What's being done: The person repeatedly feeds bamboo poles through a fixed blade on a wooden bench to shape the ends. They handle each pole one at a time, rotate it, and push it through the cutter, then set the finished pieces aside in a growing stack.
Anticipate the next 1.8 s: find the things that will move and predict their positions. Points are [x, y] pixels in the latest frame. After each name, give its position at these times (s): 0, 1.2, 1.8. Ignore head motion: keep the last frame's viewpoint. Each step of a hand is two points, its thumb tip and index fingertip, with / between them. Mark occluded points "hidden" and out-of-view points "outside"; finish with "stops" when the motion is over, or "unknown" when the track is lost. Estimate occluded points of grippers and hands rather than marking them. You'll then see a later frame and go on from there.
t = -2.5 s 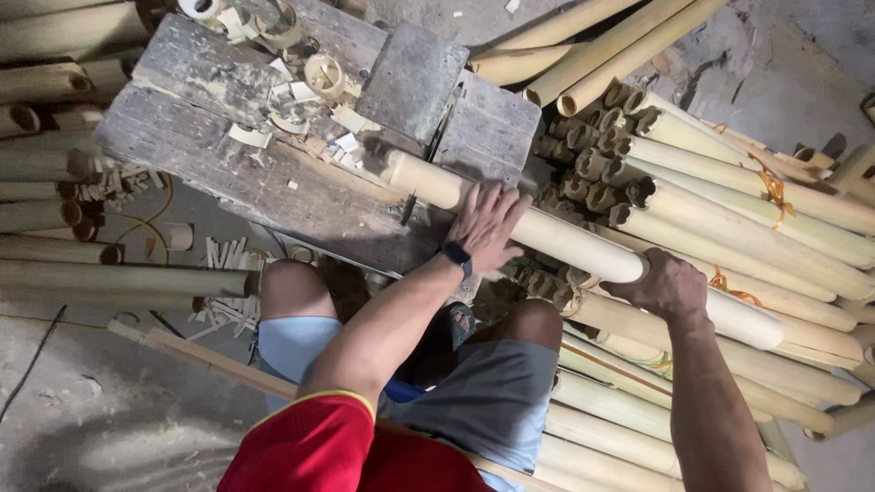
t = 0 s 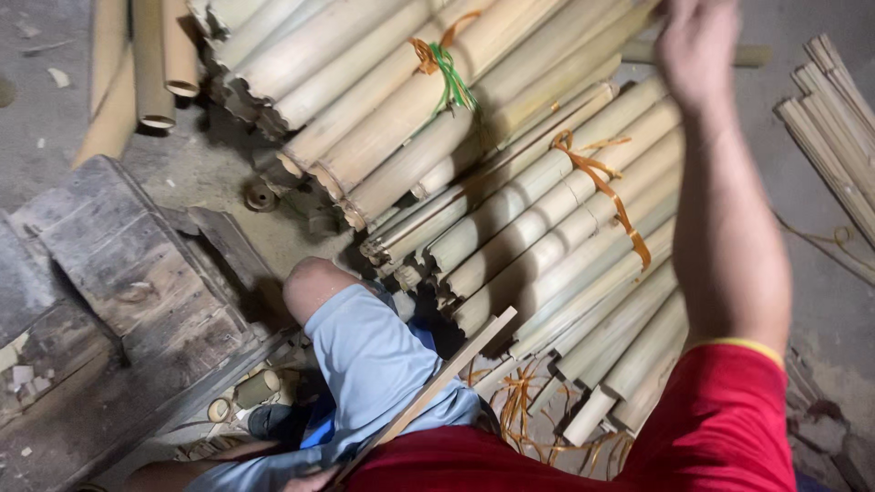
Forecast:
greenish bamboo pole: [495, 175] [471, 172] [305, 347]
thin bamboo measuring stick: [492, 167] [532, 360] [310, 305]
left hand: [343, 467]/[338, 438] [376, 236]/[379, 239] [106, 479]/[109, 447]
right hand: outside/[667, 25] [563, 370]/[558, 349] [353, 318]/[343, 296]

